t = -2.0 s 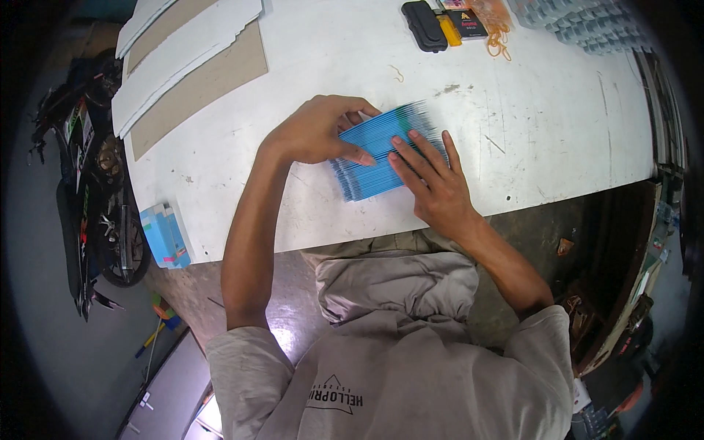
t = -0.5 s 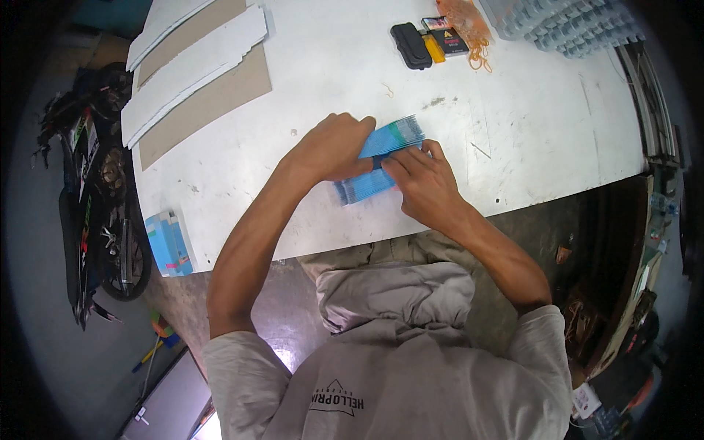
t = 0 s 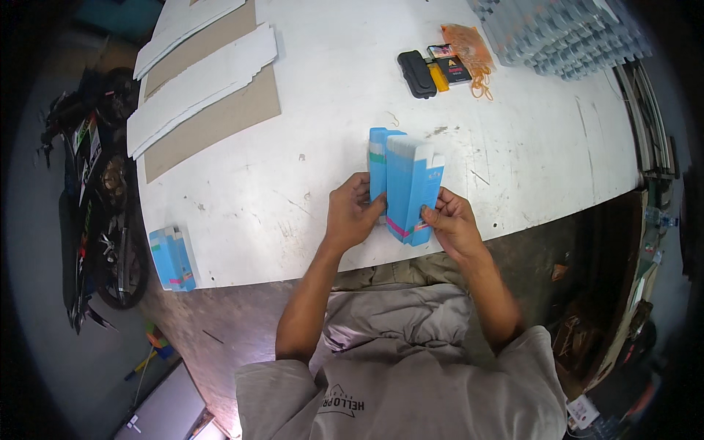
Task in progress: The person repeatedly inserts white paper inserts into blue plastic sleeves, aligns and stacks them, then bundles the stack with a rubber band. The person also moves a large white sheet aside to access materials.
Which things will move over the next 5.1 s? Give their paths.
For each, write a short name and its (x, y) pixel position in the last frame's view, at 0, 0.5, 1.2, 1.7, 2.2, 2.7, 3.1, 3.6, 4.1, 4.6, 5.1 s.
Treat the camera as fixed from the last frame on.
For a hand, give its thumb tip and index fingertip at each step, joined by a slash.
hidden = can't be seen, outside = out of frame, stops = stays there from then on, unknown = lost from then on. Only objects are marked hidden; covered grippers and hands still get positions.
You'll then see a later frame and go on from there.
stack of folded blue cartons: (404, 185) (398, 182) (393, 186) (390, 190) (386, 187) (367, 203) (382, 212) (366, 197) (376, 181) (358, 193) (381, 196)
orange rubber band: hidden hidden hidden (472, 97) (456, 139) (424, 213) (397, 242) (372, 211) hidden hidden hidden
left hand: (385, 194)/(381, 180) (403, 196)/(382, 181) (379, 220)/(372, 160) (377, 212)/(372, 172) (384, 209)/(366, 169) (386, 239)/(363, 190) (391, 239)/(363, 187) (374, 217)/(361, 183) (379, 204)/(359, 163) (312, 209)/(293, 156) (296, 239)/(289, 159)
right hand: (422, 209)/(420, 192) (411, 203)/(409, 193) (371, 194)/(378, 124) (467, 102)/(472, 102) (440, 215)/(429, 199) (417, 241)/(425, 187) (390, 262)/(393, 168) (390, 267)/(400, 193) (467, 213)/(464, 186) (401, 205)/(401, 153) (494, 172)/(468, 131)

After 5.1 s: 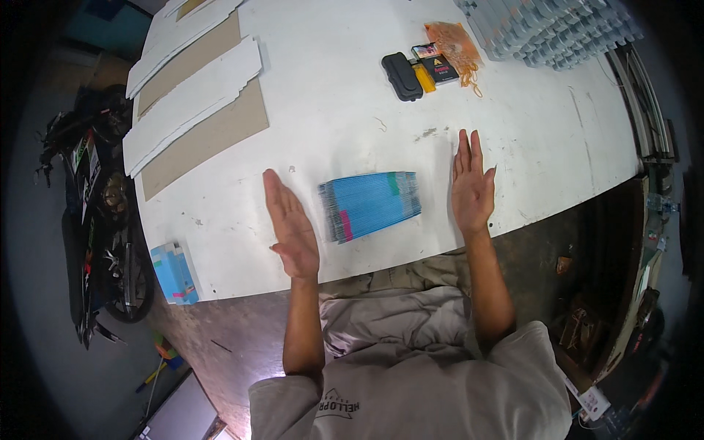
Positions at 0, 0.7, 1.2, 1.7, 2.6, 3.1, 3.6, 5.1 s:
stack of folded blue cartons: (370, 205) (370, 205) (370, 205) (370, 205) (381, 191) (381, 189) (343, 210) (362, 214)
left hand: (285, 253)/(277, 173) (273, 240)/(273, 172) (264, 242)/(268, 176) (289, 274)/(282, 189) (379, 226)/(350, 164) (345, 231)/(301, 204) (364, 225)/(322, 201) (381, 239)/(337, 202)
right hand: (484, 172)/(456, 131) (462, 177)/(435, 142) (446, 183)/(432, 151) (414, 227)/(425, 183) (428, 213)/(445, 185) (397, 229)/(415, 199) (384, 245)/(388, 222) (388, 233)/(385, 235)

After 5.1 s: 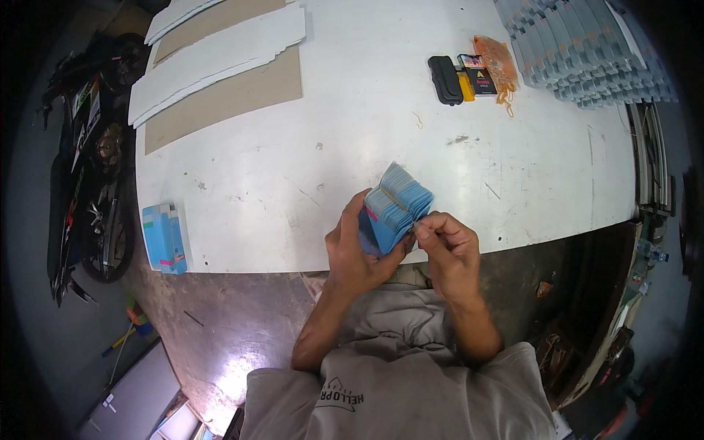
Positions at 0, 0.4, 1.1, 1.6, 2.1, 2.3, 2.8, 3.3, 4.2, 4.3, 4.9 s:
stack of folded blue cartons: (394, 206) (394, 207) (382, 203) (380, 200) (407, 197) (399, 202) (396, 197) (394, 202) (390, 210) stops
left hand: (405, 234)/(370, 189) (404, 233)/(371, 188) (396, 225)/(357, 185) (399, 219)/(350, 181) (413, 226)/(417, 157) (380, 237)/(345, 159) (383, 232)/(369, 162) (333, 246)/(315, 176) (345, 257)/(314, 185) (340, 257)/(309, 185) (311, 262)/(290, 192)
right hand: (418, 230)/(413, 231) (429, 231)/(422, 234) (413, 237)/(406, 239) (405, 242)/(406, 236) (454, 228)/(458, 220) (453, 231)/(465, 203) (413, 224)/(411, 161) (436, 204)/(440, 154) (474, 205)/(453, 163) (481, 206)/(464, 161) (454, 228)/(476, 168)

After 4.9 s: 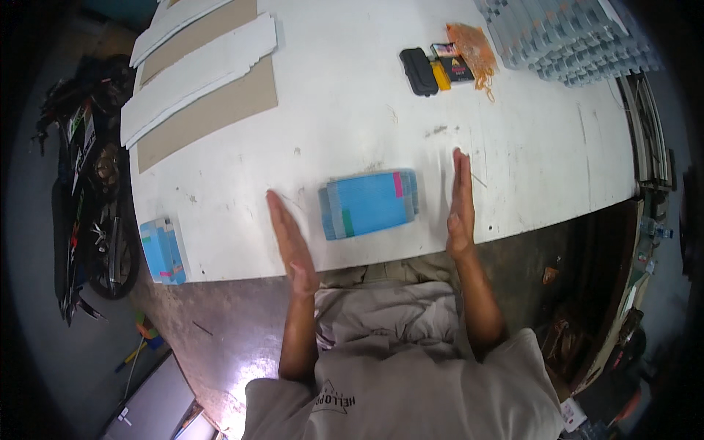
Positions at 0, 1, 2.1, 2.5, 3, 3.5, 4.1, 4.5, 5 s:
stack of folded blue cartons: (368, 203) (368, 203) (359, 230) (384, 222) (399, 190) (338, 192) (241, 222) (185, 243) (182, 239)
left hand: (292, 264)/(273, 198) (310, 265)/(288, 201) (303, 279)/(341, 187) (364, 254)/(370, 198) (386, 214)/(360, 199) (315, 192)/(310, 183) (266, 236)/(219, 225) (208, 244)/(167, 248) (205, 241)/(163, 244)

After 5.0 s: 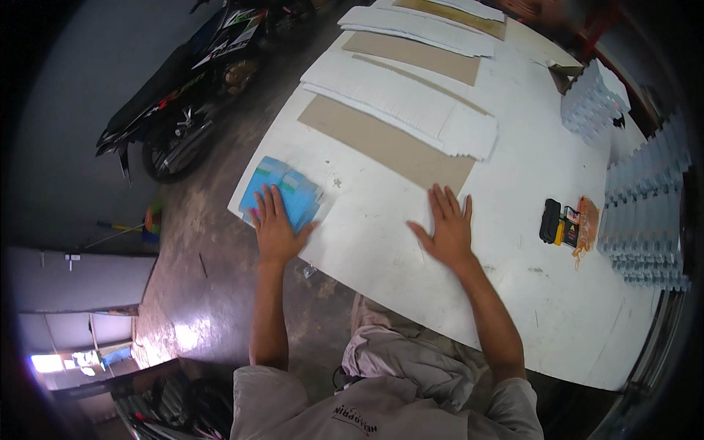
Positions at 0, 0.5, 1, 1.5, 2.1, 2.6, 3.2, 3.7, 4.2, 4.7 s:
stack of folded blue cartons: (299, 202) (303, 218) stops
brown cardboard sheet: (387, 140) (389, 216) (379, 223) (459, 244) (549, 299) (574, 274) (630, 329) hidden hidden hidden
fanned stack of white carton blanks: (399, 102) (425, 178) (423, 203) (504, 271) (552, 344) (563, 343) stops
left hand: (310, 219)/(271, 189) (373, 268)/(348, 247) (358, 227)/(348, 226) (430, 245)/(424, 235) (556, 288)/(556, 271) (601, 271)/(608, 249) (652, 304)/(662, 290) (668, 287)/(676, 230) (462, 292)/(462, 278) (455, 292)/(455, 283)
right hand: (411, 225)/(434, 192) (424, 283)/(446, 255) (481, 227)/(477, 225) (491, 342)/(490, 341) (504, 381)/(506, 375) (484, 385)/(487, 379) (527, 386)/(542, 375) (608, 394)/(619, 380) unknown

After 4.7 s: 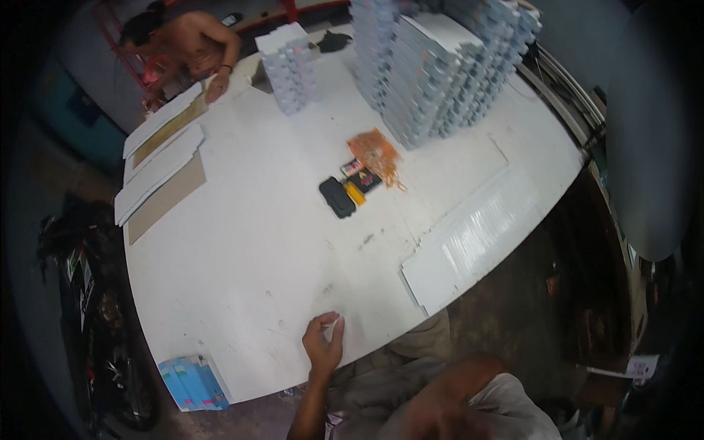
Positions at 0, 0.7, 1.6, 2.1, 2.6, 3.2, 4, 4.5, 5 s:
blue and white carton blank: hidden hidden (399, 288) (343, 314) (329, 324) hidden hidden hidden hidden
blue and white carton blank: hidden hidden hidden hidden (373, 303) (347, 317) (350, 313) hidden hidden
blue and white carton blank: hidden hidden hidden hidden hidden hidden (391, 293) (346, 316) (343, 316)
left hand: (338, 320)/(331, 315) (338, 323)/(332, 318) (366, 332)/(363, 301) (362, 338)/(362, 304) (346, 333)/(346, 305) (362, 334)/(368, 300) (373, 329)/(375, 301) (364, 338)/(371, 301) (368, 327)/(371, 301)
right hand: (366, 406)/(358, 399) (405, 305)/(411, 287) (404, 302)/(410, 283) (373, 320)/(372, 307) (377, 319)/(378, 296) (410, 294)/(416, 272) (404, 300)/(405, 279) (381, 315)/(385, 295) (390, 308)/(391, 288)

